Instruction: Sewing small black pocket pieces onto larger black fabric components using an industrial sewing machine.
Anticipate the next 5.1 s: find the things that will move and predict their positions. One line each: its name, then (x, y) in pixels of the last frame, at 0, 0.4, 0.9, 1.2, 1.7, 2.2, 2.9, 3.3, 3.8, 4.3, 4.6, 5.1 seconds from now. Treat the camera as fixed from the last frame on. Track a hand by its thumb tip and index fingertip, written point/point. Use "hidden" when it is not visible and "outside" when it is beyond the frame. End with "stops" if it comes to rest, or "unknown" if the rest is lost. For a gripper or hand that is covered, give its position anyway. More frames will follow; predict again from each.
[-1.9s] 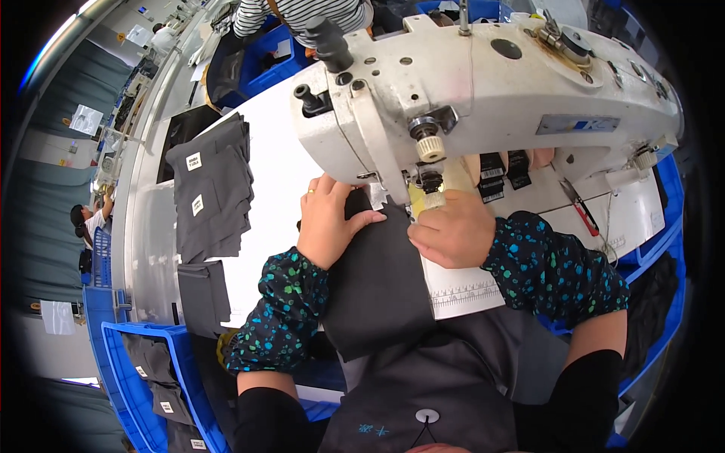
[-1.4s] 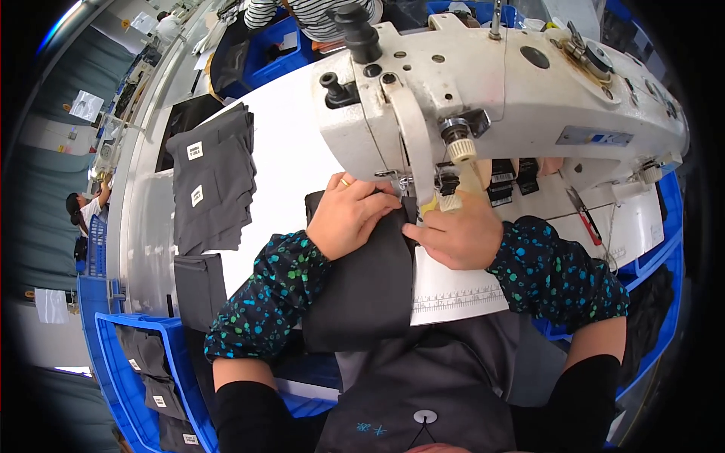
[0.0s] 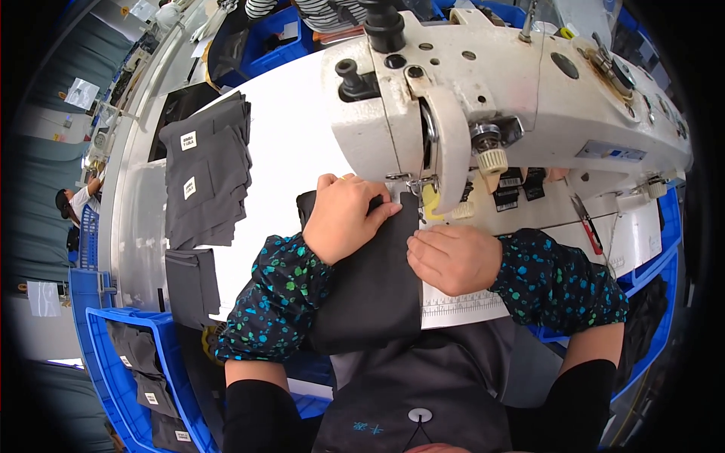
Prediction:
black fabric pouch piece: (365, 277) (367, 277) (376, 278) (377, 278) (385, 285) (371, 260) (370, 251) (379, 254) (380, 236) (369, 218) (362, 213) (373, 220)
left hand: (395, 207)/(382, 206) (396, 208)/(387, 208) (398, 204)/(403, 199) (399, 202)/(403, 196) (399, 245)/(404, 218) (398, 341)/(404, 335) (400, 322)/(404, 309) (374, 172)/(373, 152) (387, 135)/(388, 123) (388, 141)/(392, 125) (397, 121)/(400, 103) (392, 174)/(398, 152)
right hand: (428, 267)/(416, 252) (430, 268)/(416, 251) (435, 261)/(424, 246) (434, 256)/(425, 244) (437, 301)/(423, 279) (434, 351)/(432, 345) (439, 344)/(432, 333) (438, 322)/(431, 311) (433, 290)/(424, 283) (427, 246)/(424, 238) (427, 232)/(419, 224) (424, 235)/(421, 218)

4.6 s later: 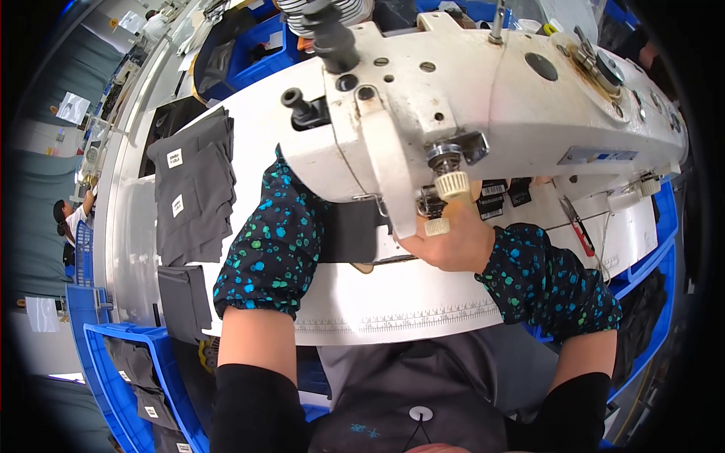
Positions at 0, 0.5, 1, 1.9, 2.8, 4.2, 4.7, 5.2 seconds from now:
black fabric pouch piece: (349, 224) (361, 231) (302, 144) (333, 269) (344, 268) (299, 238) (307, 228) (293, 205)
left hand: (382, 129)/(385, 111) (379, 183)/(384, 161) (374, 144)/(371, 123) (365, 225)/(347, 196) (384, 213)/(378, 210) (387, 283)/(393, 259) (386, 266)/(391, 260) (383, 231)/(387, 222)
right hand: (414, 241)/(406, 234) (411, 244)/(408, 227) (408, 230)/(403, 204) (407, 292)/(392, 259) (415, 274)/(403, 261) (417, 283)/(411, 273) (418, 265)/(418, 260) (414, 221)/(405, 215)

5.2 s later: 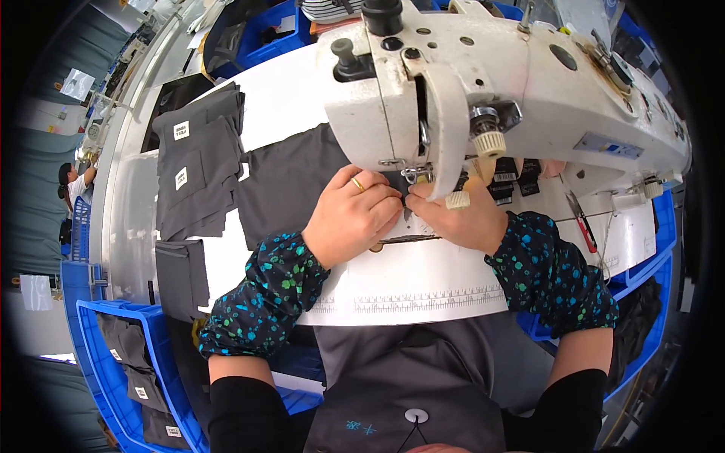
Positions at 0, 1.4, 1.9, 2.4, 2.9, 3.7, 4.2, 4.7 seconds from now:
black fabric pouch piece: (300, 181) (296, 172) (294, 156) (334, 248) (357, 264) (367, 308) (365, 315) (304, 264)
left hand: (391, 213)/(395, 203) (377, 190)/(395, 180) (370, 183)/(374, 174) (380, 299)/(361, 300) (285, 279)/(295, 264) (345, 268)/(337, 268) (344, 263)/(340, 271) (320, 206)/(306, 203)
right hand: (421, 205)/(413, 199) (425, 204)/(441, 195) (425, 197)/(426, 189) (355, 311)/(362, 280) (434, 297)/(417, 276) (389, 283)/(407, 263) (402, 287)/(407, 279) (400, 301)/(387, 291)

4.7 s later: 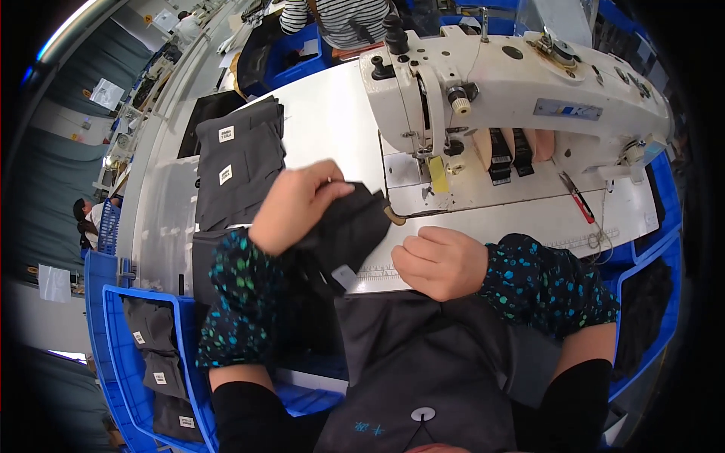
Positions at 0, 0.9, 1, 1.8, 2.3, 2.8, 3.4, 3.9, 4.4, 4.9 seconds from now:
black fabric pouch piece: (338, 240) (381, 228) (380, 228) (382, 222) (348, 196) (351, 185) (335, 180) (328, 163) (329, 166) (357, 249)
left hand: (352, 190)/(340, 189) (406, 186)/(403, 174) (405, 188)/(401, 174) (408, 174)/(408, 163) (416, 225)/(418, 203) (405, 232)/(413, 212) (403, 200)/(414, 179) (398, 173)/(396, 170) (392, 176)/(392, 175) (424, 307)/(447, 293)
right hand: (421, 271)/(410, 260) (433, 240)/(427, 227) (433, 241)/(427, 227) (433, 222)/(429, 212) (436, 220)/(428, 209) (438, 228)/(429, 216) (435, 217)/(428, 202) (435, 205)/(425, 189) (432, 203)/(433, 197) (370, 251)/(364, 206)

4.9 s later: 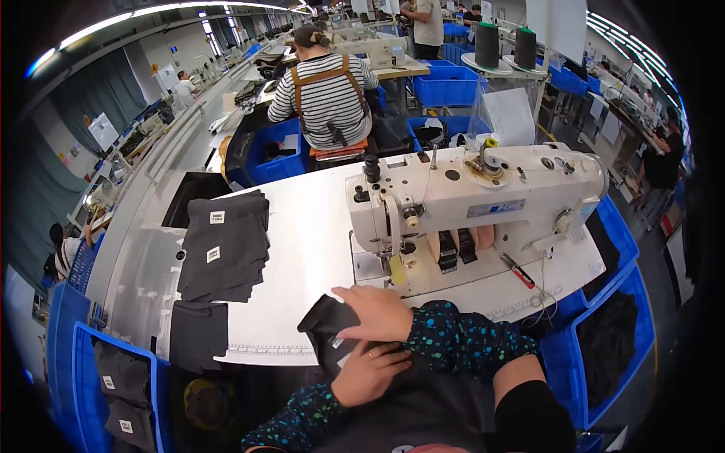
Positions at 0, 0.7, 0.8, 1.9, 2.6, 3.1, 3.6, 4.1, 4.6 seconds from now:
black fabric pouch piece: (331, 328) (321, 328) (322, 328) (364, 370) (362, 387) (368, 381) (371, 378) (353, 380) (339, 317)
left hand: (390, 376)/(409, 362) (332, 341)/(325, 316) (333, 342)/(327, 316) (329, 372)/(318, 345) (363, 366)/(353, 362) (361, 363)/(358, 358) (356, 356)/(351, 357) (342, 352)/(339, 353) (370, 281)/(363, 275)
right hand: (342, 330)/(337, 294) (384, 352)/(374, 343) (388, 357)/(377, 349) (382, 342)/(393, 340) (390, 367)/(390, 355) (390, 367)/(396, 361) (395, 357)/(401, 349) (394, 370)/(380, 365) (384, 321)/(383, 314)

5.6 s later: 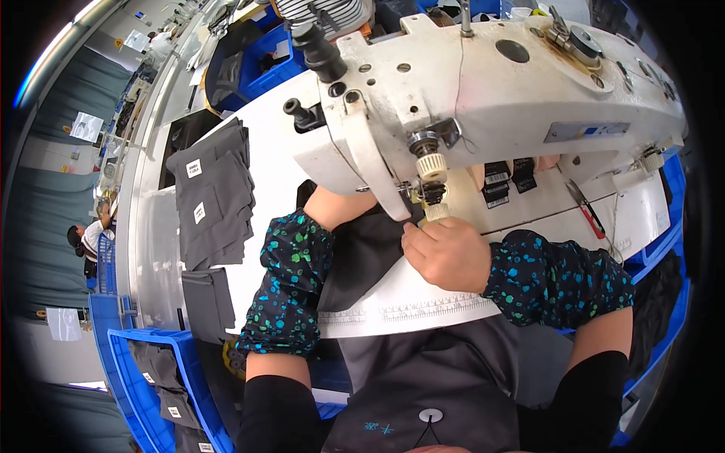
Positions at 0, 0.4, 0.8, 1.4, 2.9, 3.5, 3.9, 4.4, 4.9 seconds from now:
black fabric pouch piece: (362, 249) (325, 236) (315, 217) (297, 198) (366, 289) (407, 266) (554, 296) (654, 293) hidden
left hand: (380, 188)/(383, 171) (382, 235)/(378, 197) (390, 245)/(387, 214) (382, 210)/(369, 192) (344, 303)/(344, 293) (326, 271)/(322, 269) (310, 270)/(309, 264) (301, 280)/(301, 279) (235, 217)/(226, 215)
right hand: (417, 252)/(411, 242) (419, 256)/(411, 238) (411, 251)/(412, 232) (414, 235)/(415, 230) (389, 282)/(400, 273) (418, 323)/(409, 273) (565, 338)/(572, 311) (623, 296)/(629, 293) (619, 272)/(621, 265)

